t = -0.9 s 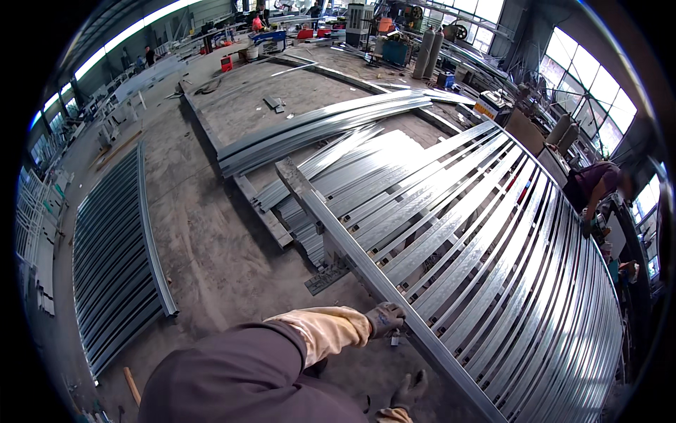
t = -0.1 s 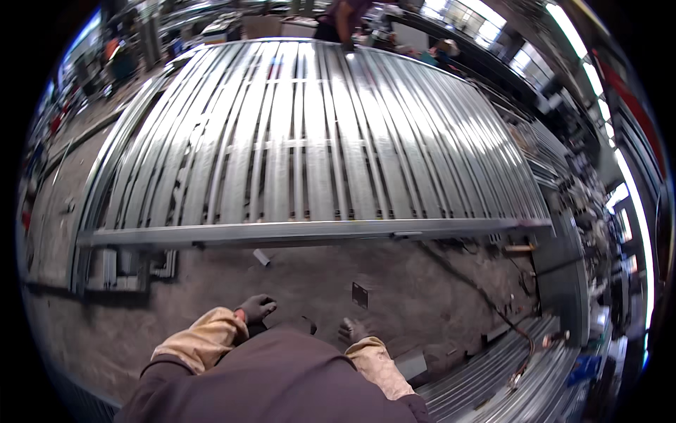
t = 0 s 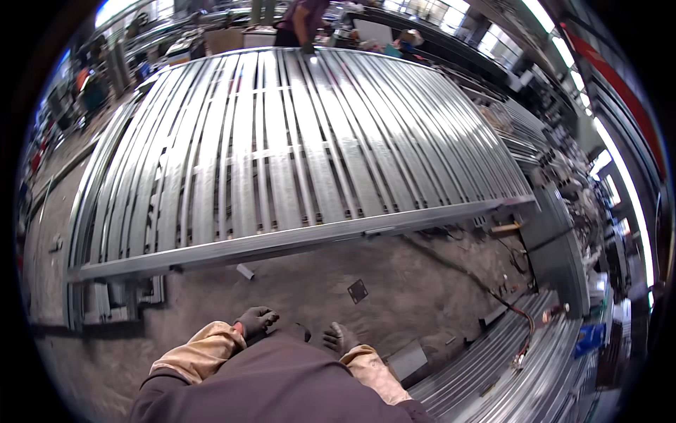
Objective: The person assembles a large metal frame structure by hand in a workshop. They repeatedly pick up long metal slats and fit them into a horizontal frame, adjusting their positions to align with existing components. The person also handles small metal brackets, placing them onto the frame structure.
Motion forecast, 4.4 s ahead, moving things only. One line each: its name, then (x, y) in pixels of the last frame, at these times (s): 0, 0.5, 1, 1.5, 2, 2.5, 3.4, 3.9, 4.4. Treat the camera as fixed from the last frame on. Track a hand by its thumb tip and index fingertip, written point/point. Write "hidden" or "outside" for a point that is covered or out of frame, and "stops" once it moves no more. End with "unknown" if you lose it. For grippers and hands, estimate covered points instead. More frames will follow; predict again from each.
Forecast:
pair of dark gray work gloves: hidden (407, 281) (472, 318) (486, 228) (461, 195) (475, 191) (463, 179) stops
left hand: (274, 313)/(278, 317) (427, 270)/(431, 265) (460, 273)/(457, 268) (487, 207)/(487, 214) (462, 166)/(455, 173) (464, 166)/(456, 170) (464, 163)/(459, 156) (522, 107)/(519, 100) (466, 213)/(462, 216)
right hand: (332, 319)/(328, 322) (427, 264)/(410, 268) (486, 310)/(476, 309) (487, 213)/(488, 211) (502, 191)/(494, 187) (481, 190)/(475, 185) (503, 146)/(497, 139) unknown

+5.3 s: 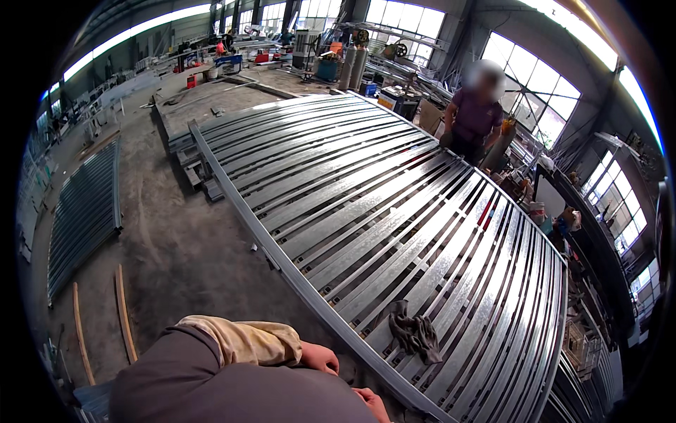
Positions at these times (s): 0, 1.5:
left hand: (337, 378)/(334, 376) (267, 340)/(270, 340)
right hand: (351, 393)/(348, 390) (295, 354)/(297, 353)

